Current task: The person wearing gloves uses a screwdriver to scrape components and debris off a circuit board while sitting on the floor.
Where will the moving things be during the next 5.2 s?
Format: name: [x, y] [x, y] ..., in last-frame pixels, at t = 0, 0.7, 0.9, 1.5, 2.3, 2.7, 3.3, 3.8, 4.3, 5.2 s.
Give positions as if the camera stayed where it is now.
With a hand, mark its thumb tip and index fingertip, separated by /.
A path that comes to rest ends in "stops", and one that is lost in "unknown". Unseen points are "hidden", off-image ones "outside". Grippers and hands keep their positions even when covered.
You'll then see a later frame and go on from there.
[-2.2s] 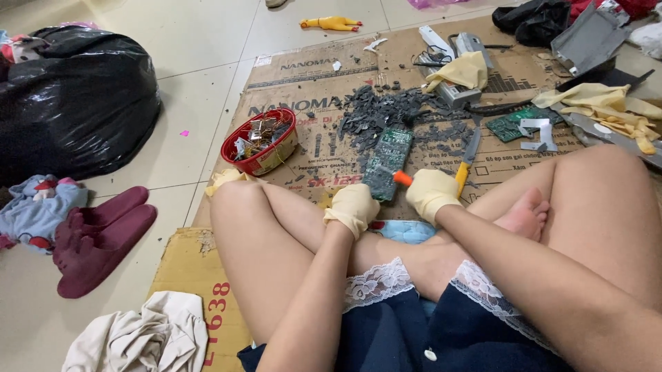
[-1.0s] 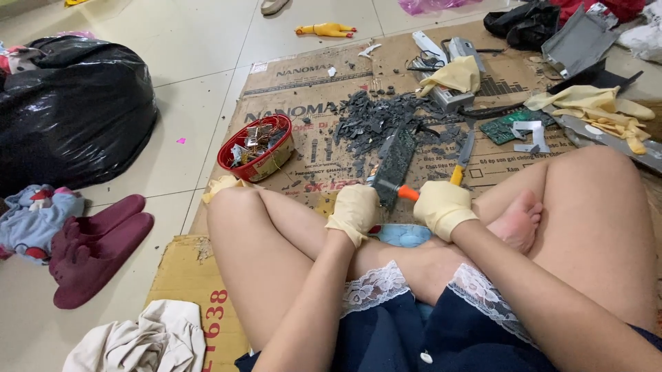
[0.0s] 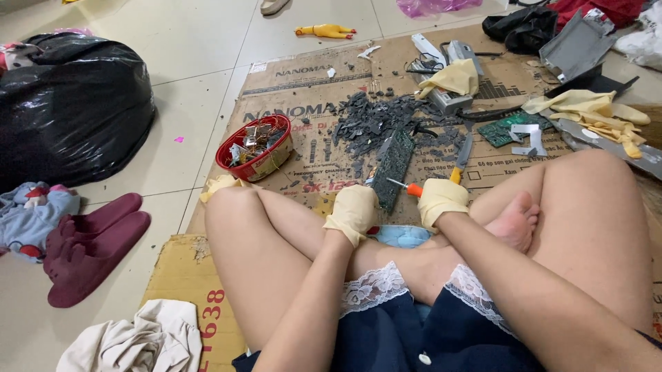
orange and blue screwdriver: [415, 190] [404, 195] [409, 190] [413, 183] [407, 193] [407, 193] [412, 187] [400, 198] [407, 192] [402, 198]
right hand: [420, 197]/[430, 197] [414, 203]/[420, 199] [419, 199]/[426, 196] [423, 195]/[431, 193] [416, 201]/[423, 200] [417, 201]/[426, 198] [422, 198]/[432, 194] [408, 207]/[415, 202] [410, 197]/[423, 201] [411, 209]/[419, 203]

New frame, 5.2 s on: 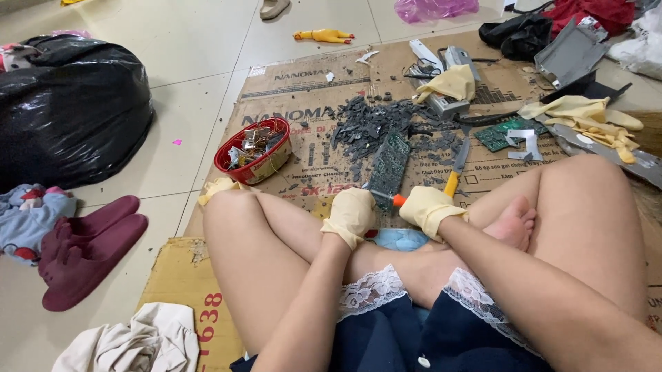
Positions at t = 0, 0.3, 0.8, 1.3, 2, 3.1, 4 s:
orange and blue screwdriver: [399, 200] [398, 203] [402, 200] [401, 199] [403, 201] [415, 174] [403, 207]
left hand: [366, 208]/[368, 211] [366, 209]/[367, 211] [368, 209]/[368, 211] [367, 210]/[368, 213] [367, 212]/[367, 214] [375, 204]/[354, 207] [366, 219]/[358, 221]
right hand: [408, 212]/[415, 206] [408, 211]/[415, 206] [411, 211]/[418, 205] [411, 210]/[418, 205] [414, 211]/[421, 206] [404, 179]/[419, 188] [390, 205]/[408, 220]

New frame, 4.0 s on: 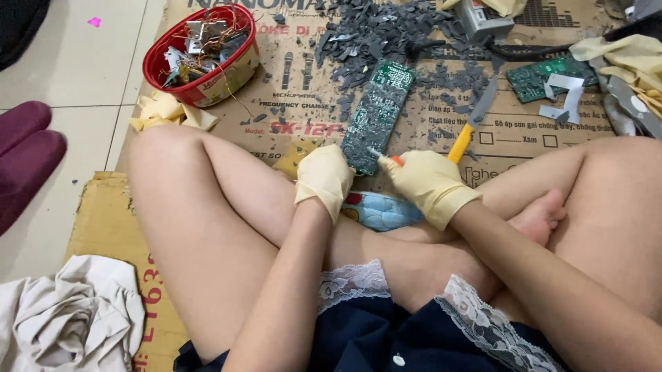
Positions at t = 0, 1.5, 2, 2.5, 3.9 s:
orange and blue screwdriver: [396, 161] [380, 175] [375, 178] [372, 173] [367, 170]
right hand: [380, 159]/[399, 175] [374, 182]/[380, 170] [370, 182]/[373, 175] [366, 174]/[371, 167] [362, 169]/[367, 169]

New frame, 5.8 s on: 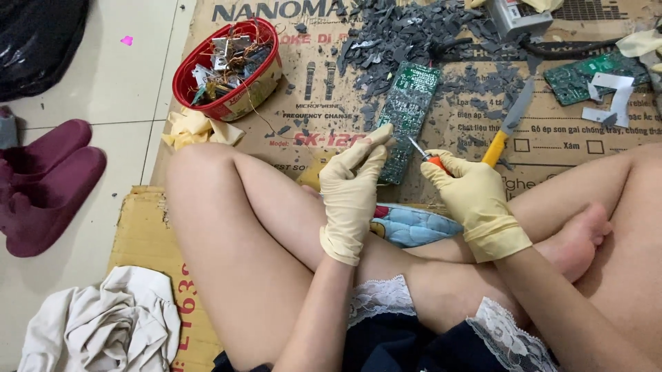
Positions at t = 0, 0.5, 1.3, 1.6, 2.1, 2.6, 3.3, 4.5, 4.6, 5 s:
orange and blue screwdriver: [435, 162] [431, 166] [410, 177] [407, 172] [400, 153] [410, 165] [427, 142] [437, 140] stops
left hand: [388, 145]/[384, 132] [401, 145]/[388, 143] [388, 180]/[370, 171] [387, 179]/[364, 163] [380, 172]/[363, 159] [385, 177]/[350, 152] [385, 130]/[393, 107] [458, 191]/[451, 138] stops
right hand: [419, 169]/[437, 157] [413, 173]/[430, 159] [405, 184]/[409, 168] [408, 181]/[407, 159] [405, 159]/[403, 153] [405, 173]/[411, 156] [430, 148]/[437, 133] [451, 141]/[445, 140] [452, 140]/[444, 137] [449, 135]/[443, 152]

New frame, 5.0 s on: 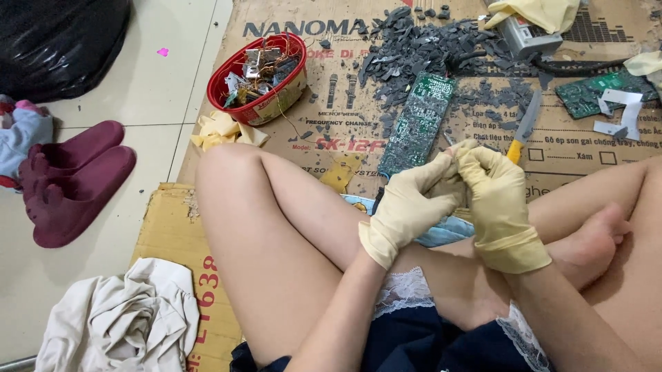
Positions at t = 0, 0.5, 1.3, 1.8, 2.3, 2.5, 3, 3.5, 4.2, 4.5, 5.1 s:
orange and blue screwdriver: [453, 152] [455, 151] [463, 153] hidden hidden hidden [462, 153] [466, 155] [448, 129] [448, 128] [439, 120]
left hand: [472, 199]/[465, 147] [443, 209]/[433, 178] [470, 206]/[467, 137] [484, 208]/[475, 135] [478, 179]/[476, 128] [470, 167]/[474, 133] [412, 136]/[404, 133] [407, 162]/[368, 148] [402, 181]/[363, 159] [428, 159]/[376, 126] [428, 157]/[386, 128]
right hand: [465, 146]/[459, 162] [430, 157]/[444, 162] [457, 162]/[452, 176] [454, 141]/[452, 152] [458, 140]/[452, 155] [462, 142]/[458, 152] [427, 169]/[423, 173] [467, 168]/[479, 173] [447, 140]/[448, 120] [451, 142]/[452, 118] [446, 133]/[440, 111]

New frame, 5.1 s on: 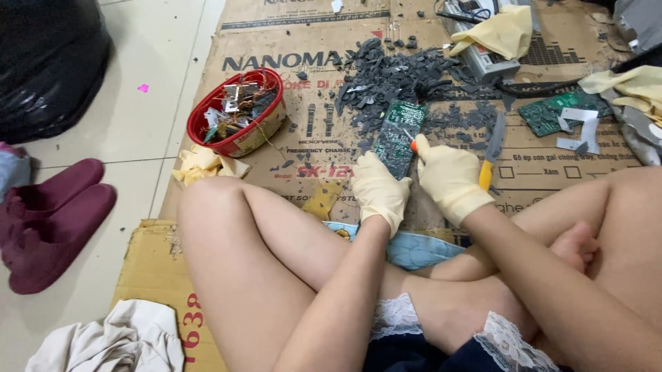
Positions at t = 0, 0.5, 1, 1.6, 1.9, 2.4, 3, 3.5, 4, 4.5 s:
right hand: [422, 159]/[415, 138] [427, 169]/[427, 146] [421, 157]/[428, 138] [416, 164]/[416, 142] [417, 165]/[419, 143] [418, 157]/[421, 136] stops

